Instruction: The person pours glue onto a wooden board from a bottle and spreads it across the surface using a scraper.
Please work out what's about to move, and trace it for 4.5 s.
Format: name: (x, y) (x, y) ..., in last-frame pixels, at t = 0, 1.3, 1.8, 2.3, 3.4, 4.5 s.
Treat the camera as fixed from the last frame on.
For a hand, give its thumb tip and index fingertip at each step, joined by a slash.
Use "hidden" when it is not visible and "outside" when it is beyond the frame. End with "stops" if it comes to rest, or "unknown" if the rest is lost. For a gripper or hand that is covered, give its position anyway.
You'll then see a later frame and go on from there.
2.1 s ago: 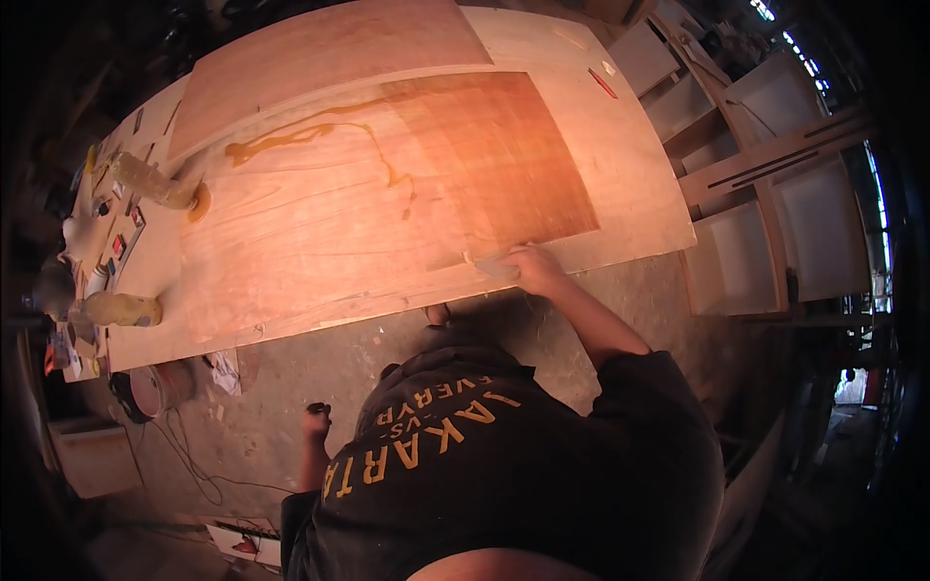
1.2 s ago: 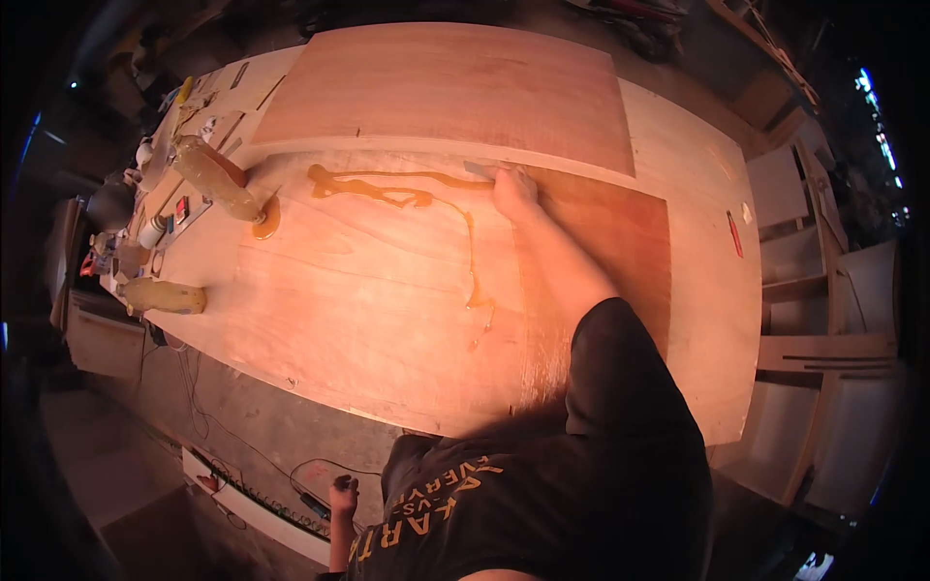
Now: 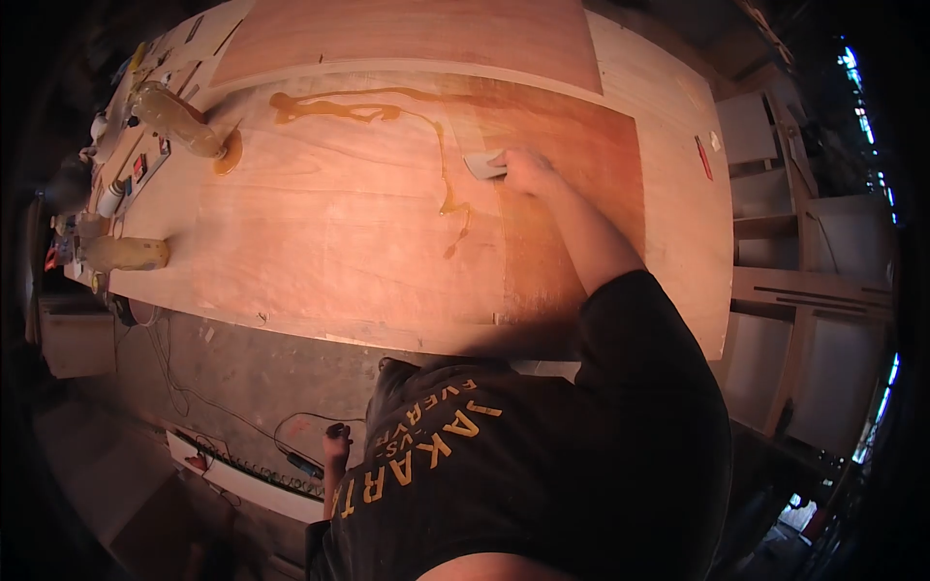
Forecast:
flat rectangular glue scraper: (484, 166) (533, 298) (536, 331) (520, 313) (474, 92) (420, 82)
left hand: (347, 424)/(343, 422) (328, 404)/(324, 401) (325, 398)/(321, 393) (322, 400)/(318, 395) (329, 403)/(324, 399) (365, 455)/(359, 455)
right hand: (511, 175)/(492, 164) (561, 313)/(535, 298) (563, 349)/(546, 331) (543, 330)/(523, 309) (488, 111)/(482, 96) (438, 89)/(427, 77)

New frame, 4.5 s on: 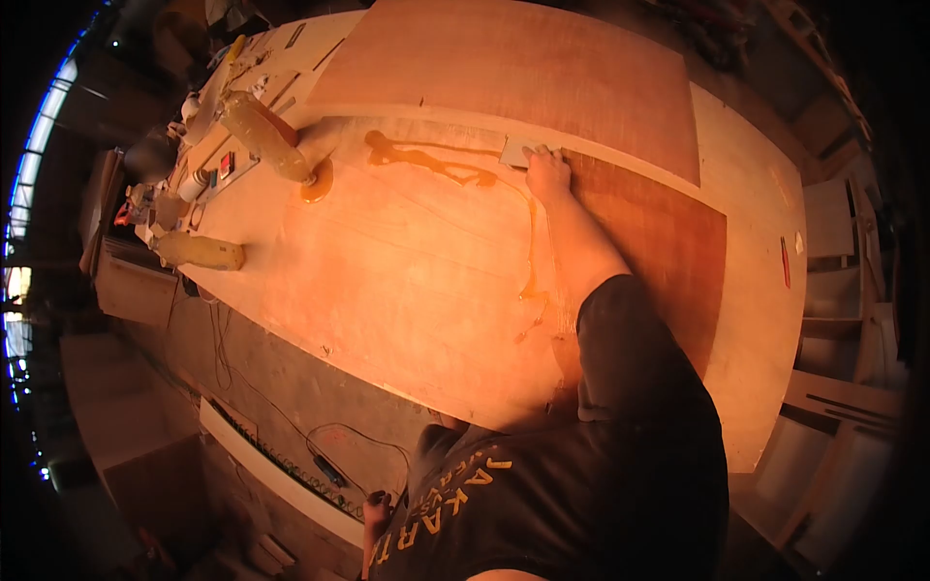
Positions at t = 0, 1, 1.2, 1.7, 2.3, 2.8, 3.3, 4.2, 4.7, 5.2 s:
flat rectangular glue scraper: (520, 153) (505, 398) (505, 406) (501, 410) (534, 392) (553, 371) (538, 411) (524, 403) (516, 422) (553, 420)
left hand: (390, 494)/(385, 492) (356, 440)/(354, 434) (353, 442)/(351, 437) (355, 443)/(353, 437) (354, 436)/(352, 430) (355, 446)/(353, 440) (358, 434)/(357, 428) (356, 437)/(354, 431) stops
right hand: (537, 164)/(528, 148) (524, 423)/(511, 398) (526, 430)/(513, 404) (520, 434)/(505, 408) (555, 416)/(547, 389) (562, 401)/(566, 381) (560, 431)/(544, 410) (548, 420)/(532, 398) (540, 445)/(525, 423) (544, 442)/(547, 415)

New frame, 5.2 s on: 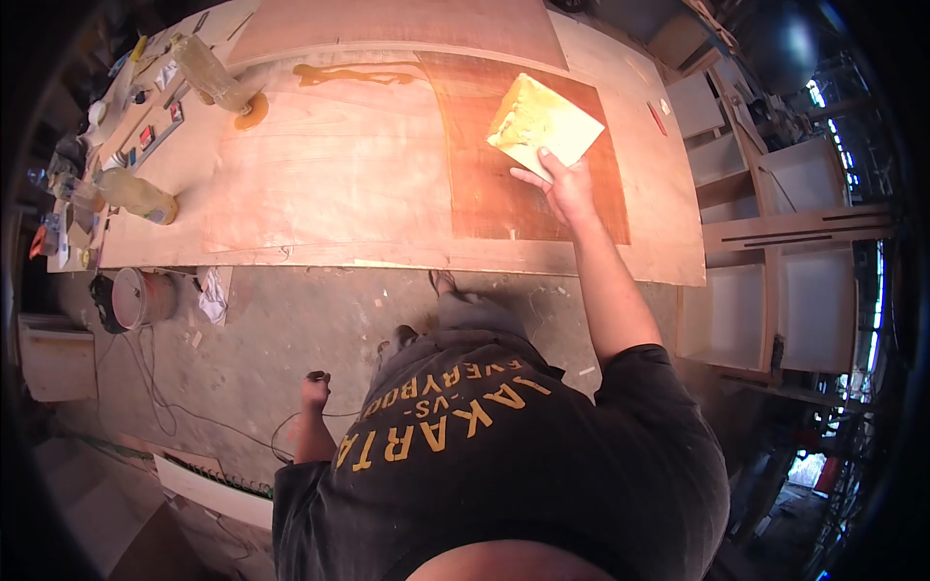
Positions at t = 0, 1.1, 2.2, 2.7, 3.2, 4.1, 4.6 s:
flat rectangular glue scraper: (543, 126) (399, 53) (400, 53) (441, 154) (449, 240) (362, 43) (370, 54)
left hand: (328, 373)/(322, 372) (351, 411)/(347, 420) (343, 397)/(338, 407) (301, 382)/(298, 382) (270, 372)/(267, 370) (274, 358)/(272, 360) (282, 389)/(277, 390)
right hand: (545, 146)/(536, 133) (414, 61)/(401, 52) (414, 60)/(402, 57) (467, 163)/(443, 158) (476, 247)/(461, 232) (381, 46)/(369, 39) (378, 61)/(369, 51)

